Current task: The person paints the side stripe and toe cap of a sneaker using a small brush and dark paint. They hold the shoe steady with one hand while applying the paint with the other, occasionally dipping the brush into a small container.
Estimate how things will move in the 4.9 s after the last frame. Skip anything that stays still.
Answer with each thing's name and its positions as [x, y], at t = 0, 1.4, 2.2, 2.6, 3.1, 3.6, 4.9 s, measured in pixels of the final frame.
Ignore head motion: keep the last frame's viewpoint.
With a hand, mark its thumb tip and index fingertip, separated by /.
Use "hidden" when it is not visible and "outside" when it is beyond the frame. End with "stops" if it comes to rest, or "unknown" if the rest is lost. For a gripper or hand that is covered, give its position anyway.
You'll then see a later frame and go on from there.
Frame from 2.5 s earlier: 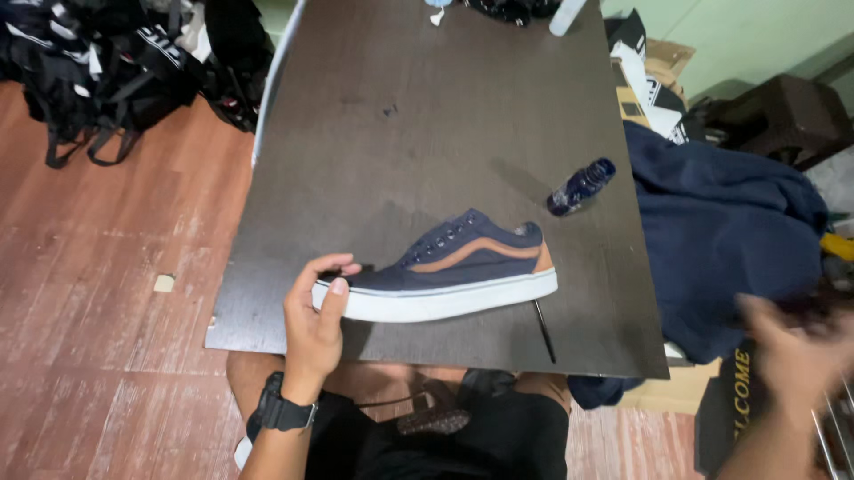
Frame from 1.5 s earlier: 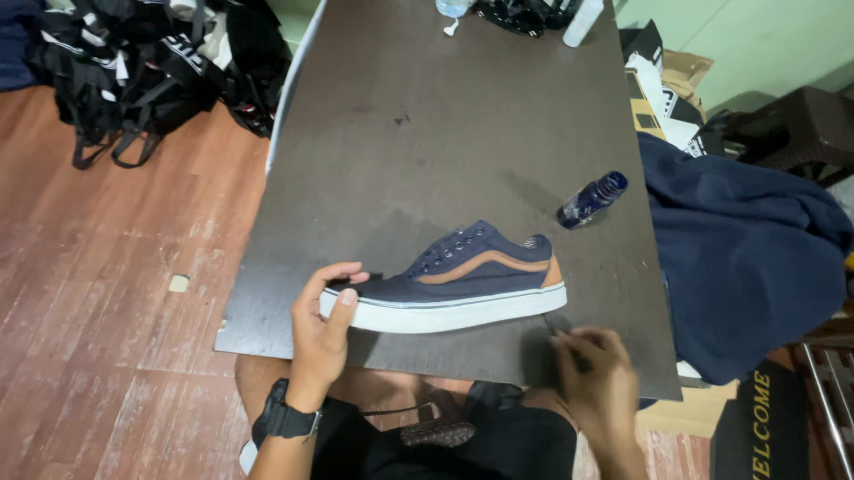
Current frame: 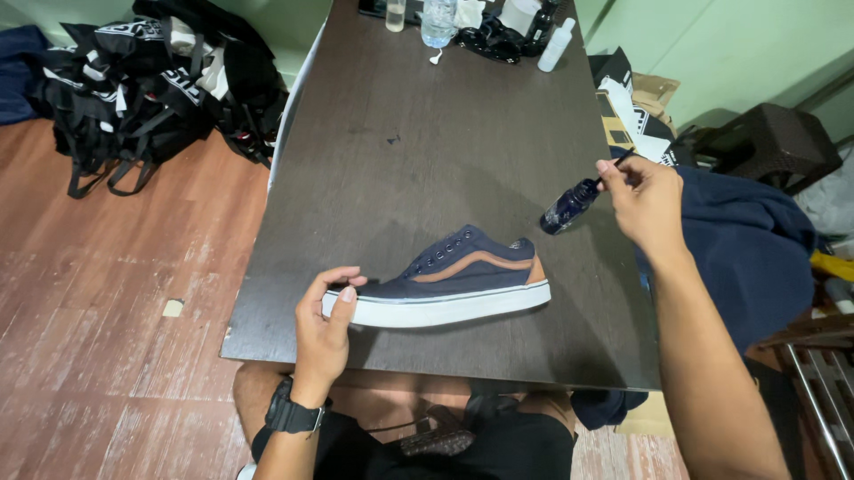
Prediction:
navy sneaker with brown stripe: [447, 283] [444, 301] stops
thin black paintbrush: [607, 173] [566, 304] [571, 306] [574, 314] [550, 315] [564, 316] [570, 351]
right hand: [603, 164]/[606, 180] [571, 321]/[569, 296] [558, 323]/[551, 316] [561, 333]/[552, 324] [541, 338]/[532, 333] [564, 334]/[555, 330] [532, 349]/[528, 346]

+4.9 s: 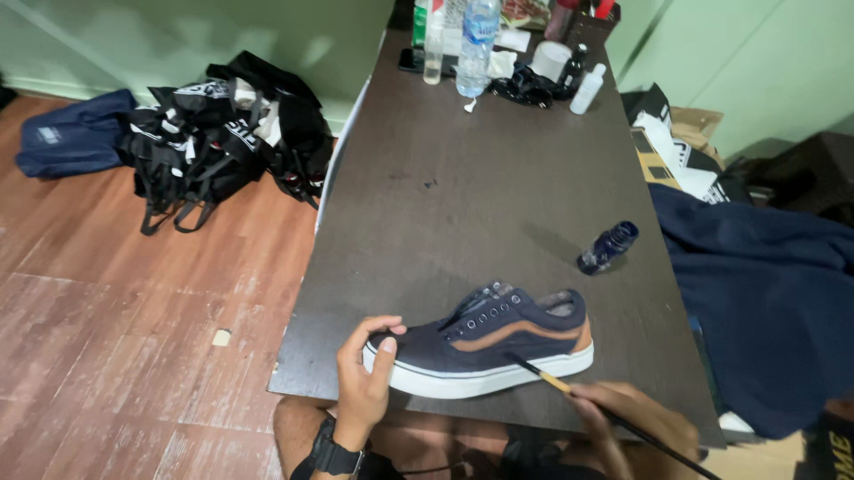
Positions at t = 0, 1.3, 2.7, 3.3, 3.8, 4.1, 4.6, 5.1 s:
thin black paintbrush: [611, 415] [632, 396] [607, 402] [645, 396] [627, 414] [644, 402] [629, 418] [594, 411]
right hand: [574, 402]/[569, 398] [596, 388]/[587, 376] [572, 396]/[563, 385] [616, 376]/[609, 377] [586, 398]/[585, 392] [611, 381]/[606, 379] [593, 401]/[587, 396] [570, 405]/[558, 387]

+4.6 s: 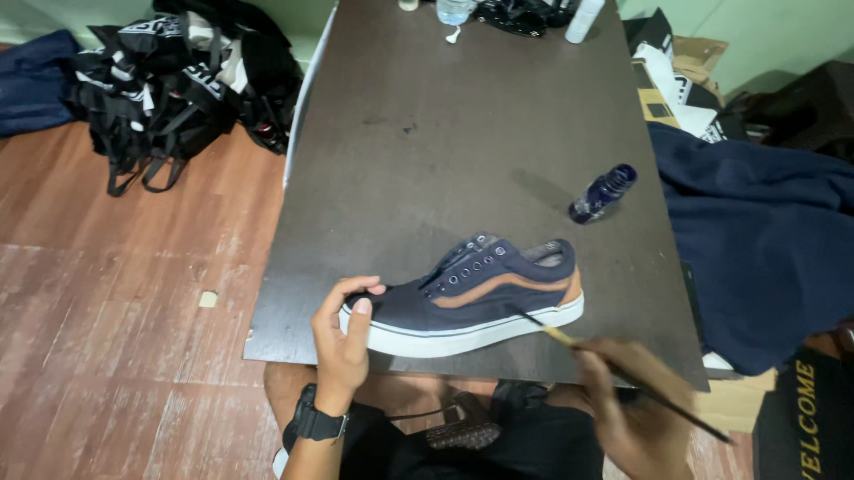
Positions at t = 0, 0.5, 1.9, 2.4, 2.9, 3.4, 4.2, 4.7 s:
thin black paintbrush: [619, 373] [582, 368] [606, 363] [621, 385] [586, 392] [593, 389] [728, 153] [664, 159]
right hand: [581, 357]/[575, 351] [557, 363]/[545, 344] [574, 352]/[574, 337] [580, 366]/[570, 369] [552, 379]/[545, 382] [563, 376]/[550, 369] [712, 147]/[711, 158] [661, 141]/[655, 158]

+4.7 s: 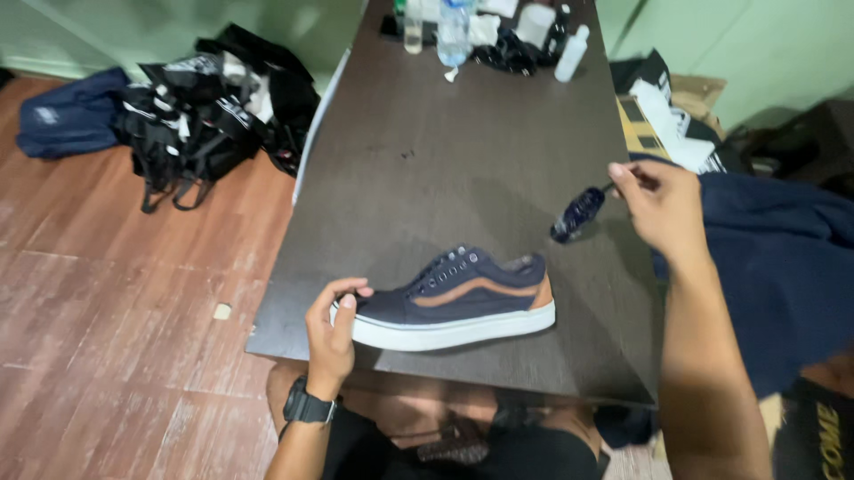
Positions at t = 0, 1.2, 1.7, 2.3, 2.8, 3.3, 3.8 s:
thin black paintbrush: [619, 183] [678, 168] [609, 321] [578, 327] [568, 335] [584, 340] [568, 344]
right hand: [614, 166]/[612, 182] [698, 151]/[688, 158] [601, 310]/[610, 318] [563, 315]/[556, 313] [548, 328]/[542, 318] [567, 332]/[560, 324] [548, 342]/[541, 325]

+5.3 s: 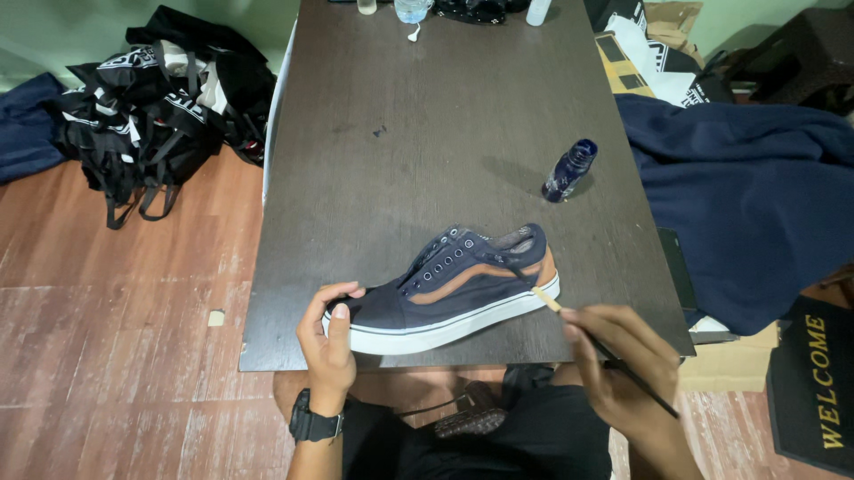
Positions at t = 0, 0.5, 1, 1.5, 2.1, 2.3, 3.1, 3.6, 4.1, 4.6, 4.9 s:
thin black paintbrush: [590, 336] [578, 334] [581, 325] [601, 310] [631, 310] [598, 304] [584, 317] [575, 312] [603, 306] [619, 306] [625, 329]
right hand: [570, 330]/[564, 315] [561, 330]/[554, 313] [562, 314]/[553, 306] [577, 296]/[566, 294] [597, 295]/[591, 287] [569, 292]/[556, 284] [552, 303]/[541, 293] [545, 303]/[533, 294] [578, 294]/[562, 292] [588, 292]/[572, 292] [595, 310]/[582, 306]

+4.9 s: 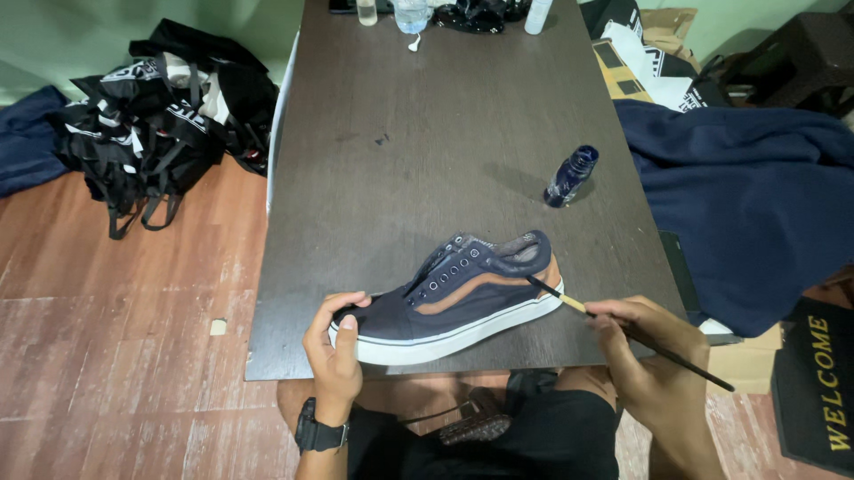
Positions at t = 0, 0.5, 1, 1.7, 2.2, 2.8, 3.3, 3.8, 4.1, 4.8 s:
thin black paintbrush: [630, 332] [642, 332] [641, 327] [663, 317] [644, 320] [627, 330] [646, 312] [581, 321] [588, 326] [586, 313]
right hand: [599, 313]/[586, 310] [611, 309]/[599, 307] [606, 304]/[593, 304] [651, 294]/[635, 290] [633, 290]/[617, 280] [618, 305]/[600, 290] [638, 288]/[624, 269] [562, 296]/[546, 279] [563, 307]/[557, 283] [569, 284]/[551, 266]

